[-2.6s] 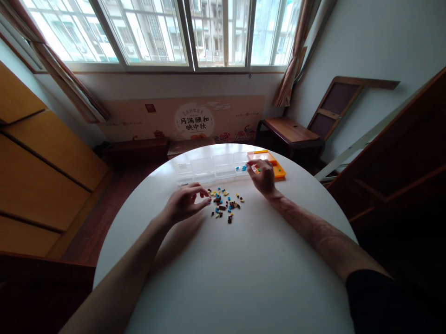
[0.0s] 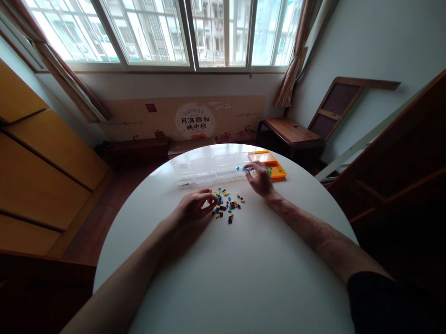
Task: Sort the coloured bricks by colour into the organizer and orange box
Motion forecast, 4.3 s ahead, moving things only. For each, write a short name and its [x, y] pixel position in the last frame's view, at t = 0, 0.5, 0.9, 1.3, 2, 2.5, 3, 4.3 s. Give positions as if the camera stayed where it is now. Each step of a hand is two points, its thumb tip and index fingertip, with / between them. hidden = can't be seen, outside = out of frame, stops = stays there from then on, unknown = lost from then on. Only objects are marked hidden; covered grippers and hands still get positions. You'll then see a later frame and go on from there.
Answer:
small blue brick: hidden [218, 210] [216, 206] [216, 204] [222, 199] [237, 174] [247, 168] hidden
left hand: [215, 203]/[218, 205] [217, 212]/[218, 211] [216, 206]/[215, 207] [216, 206]/[217, 207] [221, 200]/[218, 199] [211, 199]/[211, 200] [215, 205]/[217, 205] [222, 198]/[221, 201]
right hand: [247, 170]/[244, 169] [243, 177]/[239, 176] [242, 178]/[239, 178] [241, 179]/[238, 179] [225, 202]/[225, 200] [239, 175]/[238, 178] [248, 168]/[248, 170] [226, 200]/[226, 199]

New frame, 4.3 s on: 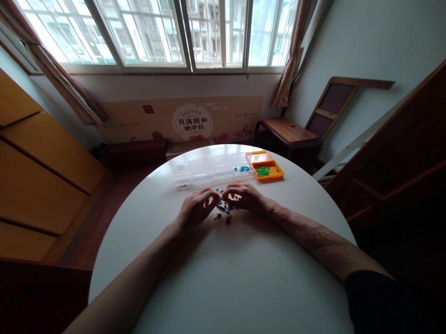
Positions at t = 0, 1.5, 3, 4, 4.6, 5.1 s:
small blue brick: [221, 199] [235, 176] hidden hidden hidden hidden
small blue brick: hidden [217, 191] [217, 189] [216, 191] [222, 180] [235, 170]
left hand: [219, 199]/[218, 202] [213, 198]/[213, 195] stops
right hand: [223, 201]/[223, 200] [236, 181]/[235, 180] [218, 189]/[219, 189] [218, 190]/[218, 191] [223, 181]/[223, 183] [237, 173]/[235, 173]

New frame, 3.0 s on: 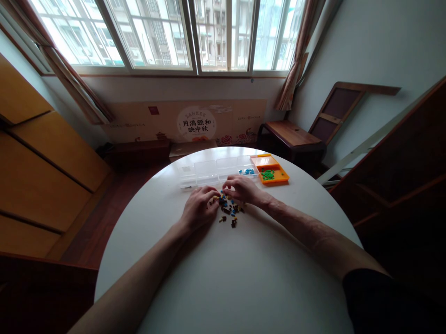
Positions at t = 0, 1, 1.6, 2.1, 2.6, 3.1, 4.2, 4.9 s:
small blue brick: [223, 191] [222, 193] [228, 182] [241, 172] hidden hidden hidden hidden
small blue brick: hidden hidden hidden hidden hidden [221, 196] [245, 168] hidden
right hand: [224, 191]/[225, 191] [224, 192]/[223, 193] [229, 183]/[228, 185] [243, 175]/[241, 176] [220, 197]/[220, 197] [220, 197]/[220, 197] [246, 168]/[247, 170] [238, 199]/[237, 199]

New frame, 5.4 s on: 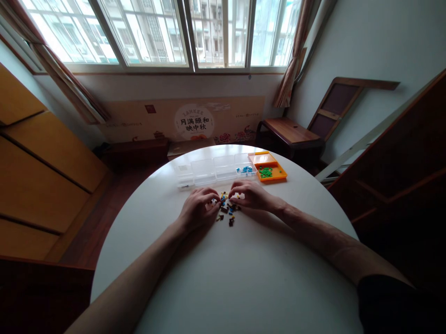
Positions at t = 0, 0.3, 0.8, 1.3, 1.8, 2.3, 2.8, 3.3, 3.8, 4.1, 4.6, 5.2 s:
small blue brick: [229, 199] [242, 169] hidden hidden hidden hidden hidden hidden hidden hidden hidden hidden
small blue brick: hidden hidden hidden [213, 197] [215, 194] [224, 196] [248, 165] hidden hidden hidden hidden hidden
left hand: [220, 203]/[220, 203] [216, 199]/[217, 200] [214, 196]/[217, 196] [213, 199]/[213, 200] [214, 194]/[214, 196] [222, 198]/[220, 199] [219, 203]/[219, 201] [216, 201]/[218, 201] [215, 201]/[218, 202] [218, 200]/[220, 200] [218, 195]/[218, 197] [222, 196]/[222, 197]
right hand: [231, 200]/[230, 200] [243, 170]/[242, 171] [242, 178]/[240, 179] [241, 181]/[239, 183] [232, 192]/[232, 193] [227, 199]/[226, 199] [249, 168]/[249, 165] [245, 175]/[244, 174] [244, 176]/[242, 176] [244, 176]/[242, 177] [231, 191]/[232, 194] [226, 201]/[227, 200]

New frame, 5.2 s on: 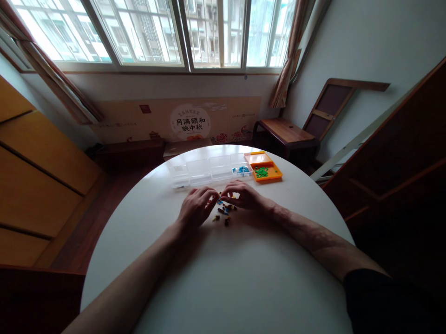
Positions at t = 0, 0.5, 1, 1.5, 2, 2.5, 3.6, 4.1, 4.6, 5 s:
small blue brick: [220, 196] [220, 197] [228, 181] [238, 171] hidden hidden hidden hidden hidden hidden
small blue brick: hidden hidden hidden hidden [222, 201] [220, 201] [225, 184] [243, 166] hidden hidden
right hand: [221, 202]/[222, 200] [222, 199]/[222, 200] [230, 182]/[230, 184] [240, 173]/[238, 174] [224, 202]/[224, 203] [223, 203]/[222, 203] [228, 186]/[227, 187] [243, 168]/[243, 168] [226, 190]/[225, 190] [221, 201]/[221, 200]

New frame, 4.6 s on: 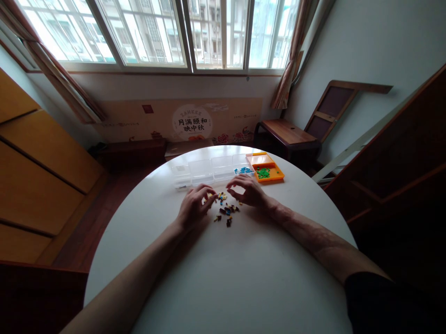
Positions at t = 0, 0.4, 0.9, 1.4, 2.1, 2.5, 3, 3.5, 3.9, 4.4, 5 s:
small blue brick: [217, 196] [221, 198] [246, 166] hidden hidden hidden hidden hidden hidden hidden hidden
small blue brick: hidden hidden hidden hidden [220, 200] [221, 199] [223, 198] [246, 168] hidden hidden hidden
left hand: [217, 195]/[216, 197] [221, 198]/[219, 198] [220, 205]/[221, 205] [220, 205]/[219, 205] [218, 201]/[218, 203] [220, 200]/[218, 200] stops
right hand: [228, 190]/[228, 190] [223, 201]/[223, 200] [247, 168]/[246, 168] [246, 173]/[243, 171] [241, 178]/[238, 179] [223, 202]/[223, 200] [225, 199]/[225, 199] [248, 168]/[247, 169] [237, 180]/[235, 182] [234, 186]/[232, 188] [222, 206]/[223, 199]

